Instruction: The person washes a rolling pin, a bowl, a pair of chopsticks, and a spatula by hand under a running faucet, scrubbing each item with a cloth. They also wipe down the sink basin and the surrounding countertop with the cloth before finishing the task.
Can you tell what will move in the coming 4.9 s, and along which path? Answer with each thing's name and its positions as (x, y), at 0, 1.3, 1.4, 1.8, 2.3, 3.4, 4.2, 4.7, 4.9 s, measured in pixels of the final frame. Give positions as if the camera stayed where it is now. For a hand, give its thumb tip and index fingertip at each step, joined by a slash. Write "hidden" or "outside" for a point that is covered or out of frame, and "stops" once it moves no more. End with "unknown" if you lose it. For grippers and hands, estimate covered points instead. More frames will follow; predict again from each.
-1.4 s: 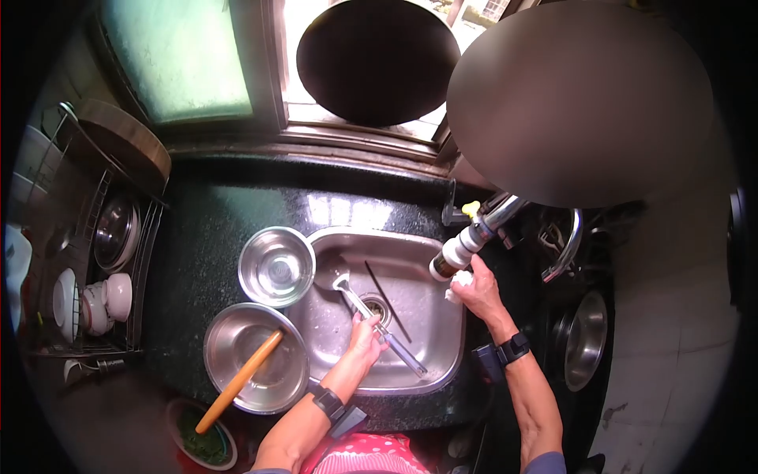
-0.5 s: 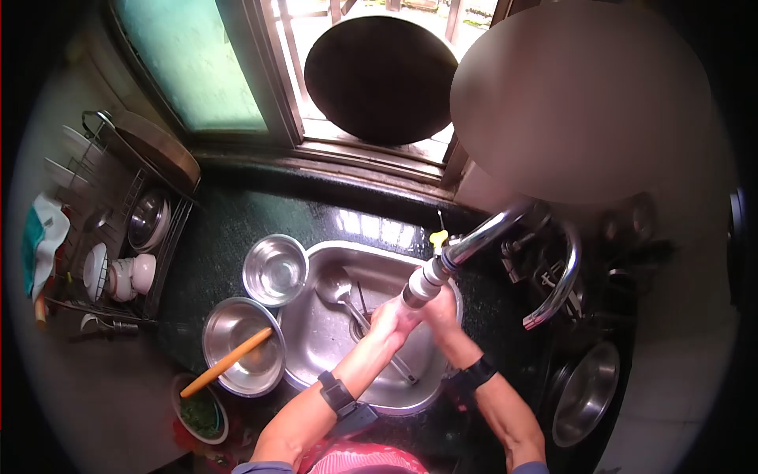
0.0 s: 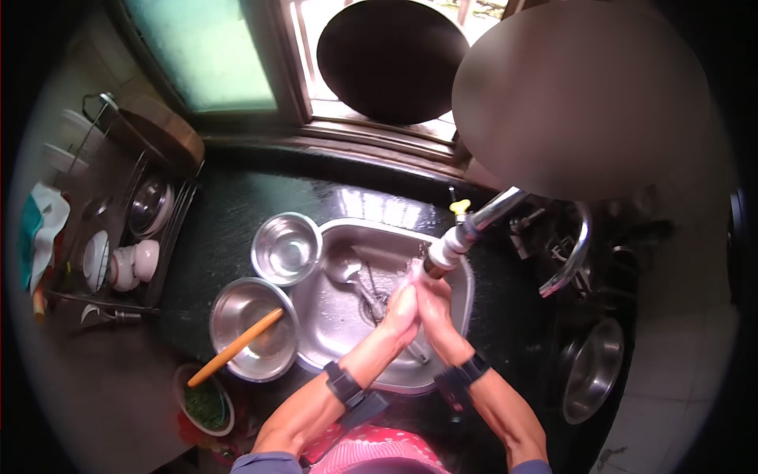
wooden rolling pin: (237, 346) (281, 333) (345, 328) (382, 341) (380, 295) (398, 284) (410, 327) (402, 300) (408, 293)
white cloth: (417, 273) (418, 295) (417, 296) (416, 284) (383, 311) (431, 340) (446, 298) (444, 293) (441, 323)
left hand: (418, 282)/(430, 274) (302, 308)/(302, 291) (366, 309)/(361, 291) (396, 336)/(398, 306) (380, 281)/(387, 282) (393, 300)/(401, 300) (398, 337)/(413, 338) (401, 297)/(410, 313) (409, 306)/(417, 298)
right hand: (414, 277)/(409, 276) (419, 285)/(420, 274) (418, 284)/(416, 270) (407, 284)/(409, 281) (380, 319)/(379, 303) (417, 337)/(420, 332) (429, 290)/(428, 289) (428, 286)/(428, 293) (433, 306)/(433, 305)

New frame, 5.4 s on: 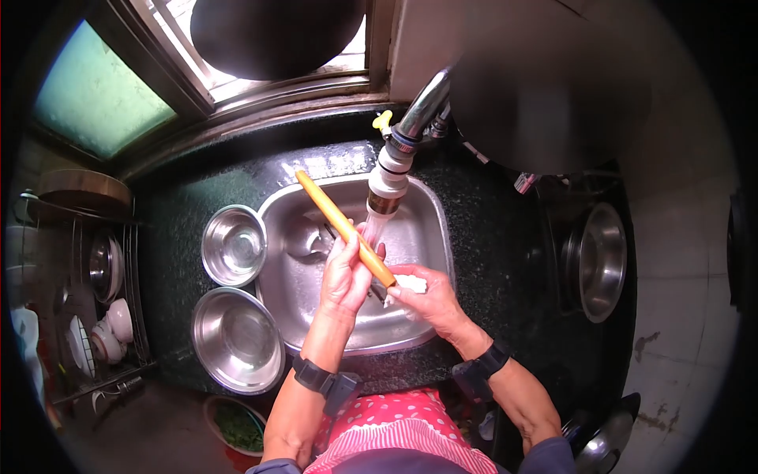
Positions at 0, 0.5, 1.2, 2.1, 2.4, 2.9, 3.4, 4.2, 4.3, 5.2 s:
wooden rolling pin: (346, 229) (372, 223) (369, 223) (360, 277) (345, 278) (475, 338) (626, 312) (597, 278) (598, 280) (594, 287)
small steel bowl: (233, 245) (233, 245) (233, 245) (233, 245) (233, 245) (235, 241) (286, 219) (404, 251) (404, 248) (381, 258)
white cloth: (406, 287) (495, 282) (429, 207) hidden hidden (478, 319) stops
left hand: (351, 235)/(350, 222) (391, 245)/(375, 217) (390, 265)/(369, 236) (349, 313)/(349, 302) (335, 310)/(322, 294) (243, 245)/(273, 242) (295, 250)/(299, 241) (370, 258)/(372, 238) (373, 254)/(374, 234) (352, 272)/(351, 239)
right hand: (391, 289)/(389, 273) (497, 282)/(511, 263) (437, 222)/(434, 196) (373, 236)/(372, 232) (358, 239)/(361, 233) (456, 330)/(471, 310) (608, 329)/(614, 324) (571, 299)/(584, 282) (571, 301)/(586, 282) (576, 303)/(584, 288)

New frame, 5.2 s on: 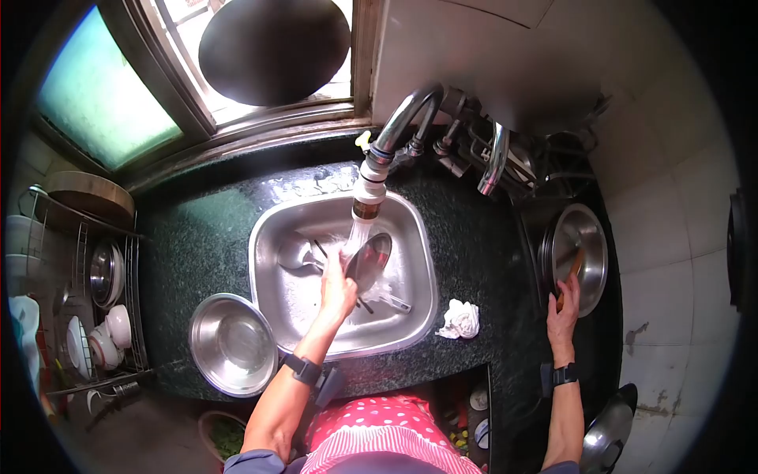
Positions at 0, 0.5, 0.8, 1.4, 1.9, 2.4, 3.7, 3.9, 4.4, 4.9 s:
wooden rolling pin: (570, 280) (574, 291) (572, 276) (572, 281) (580, 283) (572, 302) stops
small steel bowl: (367, 263) (355, 235) (362, 272) (366, 274) (386, 298) (528, 343) (579, 252) (569, 251) stops
large steel bowl: (233, 345) (233, 345) (233, 345) (233, 345) (233, 345) (233, 345) (276, 270) (345, 260) (350, 259) (359, 265)
white cloth: (459, 320) (459, 320) (459, 320) (459, 320) (459, 320) (459, 320) (459, 320) (454, 317) (438, 307) (344, 293)
left hand: (342, 278)/(339, 249) (347, 251)/(328, 233) (370, 290)/(364, 282) (367, 300)/(360, 287) (350, 308)/(370, 279) (403, 323)/(390, 282) (269, 317)/(263, 297) (318, 286)/(310, 273) (316, 277)/(321, 271) (322, 293)/(339, 287)
right hand: (555, 297)/(561, 282) (563, 296)/(567, 283) (561, 291)/(566, 279) (552, 312)/(565, 285) (543, 318)/(570, 288) (539, 357)/(542, 349) (555, 275)/(555, 264) (454, 326)/(455, 300) (436, 323)/(434, 298) (350, 312)/(345, 296)

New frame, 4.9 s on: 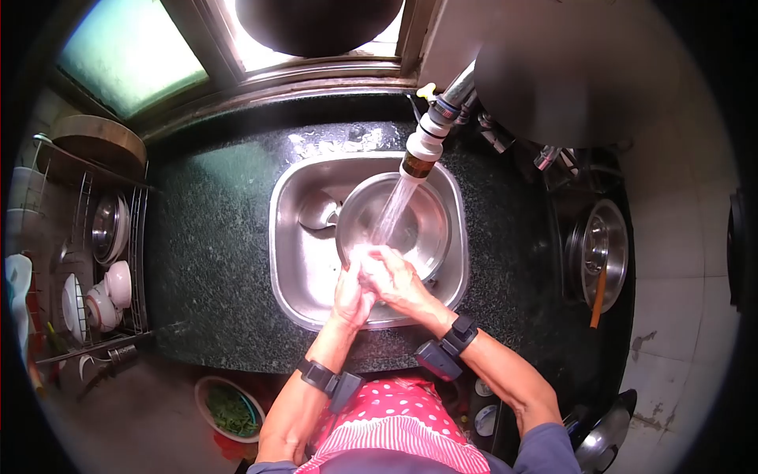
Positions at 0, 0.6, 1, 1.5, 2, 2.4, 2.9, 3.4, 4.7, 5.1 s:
large steel bowl: (392, 230) (384, 226) (373, 233) (397, 256) (395, 261) (399, 252) (404, 245) (394, 266) (371, 256) (348, 250)
white cloth: (370, 260) (370, 257) (421, 222) (372, 270) (416, 216) (455, 257) (431, 244) (370, 221) (419, 222) (401, 212)
left hand: (350, 257)/(369, 252) (339, 246)/(357, 240) (348, 259)/(340, 242) (373, 292)/(376, 267) (368, 299)/(363, 266) (367, 280)/(361, 263) (404, 287)/(403, 275) (391, 305)/(398, 286) (311, 242)/(337, 235) (289, 243)/(312, 231)
right hand: (379, 279)/(376, 262) (371, 287)/(351, 268) (420, 260)/(407, 240) (374, 286)/(363, 265) (419, 235)/(415, 214) (445, 245)/(443, 247) (425, 232)/(423, 229) (376, 246)/(373, 222) (424, 238)/(423, 232) (396, 220)/(397, 212)

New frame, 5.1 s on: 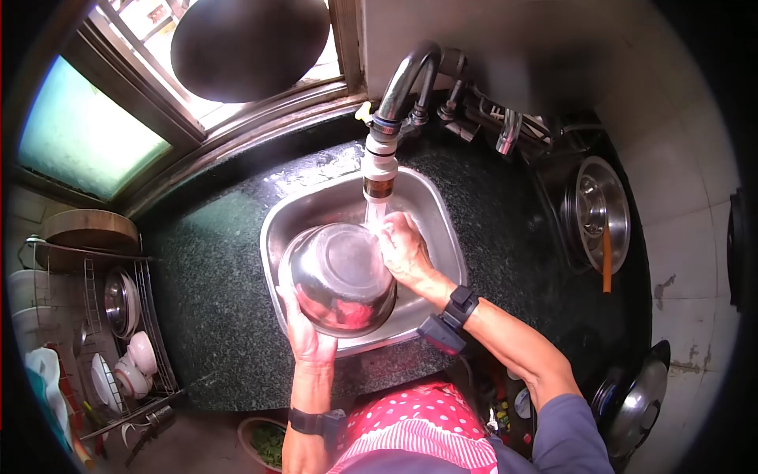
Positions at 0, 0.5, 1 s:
large steel bowl: (338, 280) (344, 282) (314, 259)
white cloth: (384, 228) (350, 226) (361, 275)
left hand: (280, 288)/(300, 270) (290, 287)/(310, 273) (267, 280)/(284, 262)
right hand: (376, 240)/(376, 232) (344, 244)/(342, 235) (367, 255)/(361, 251)

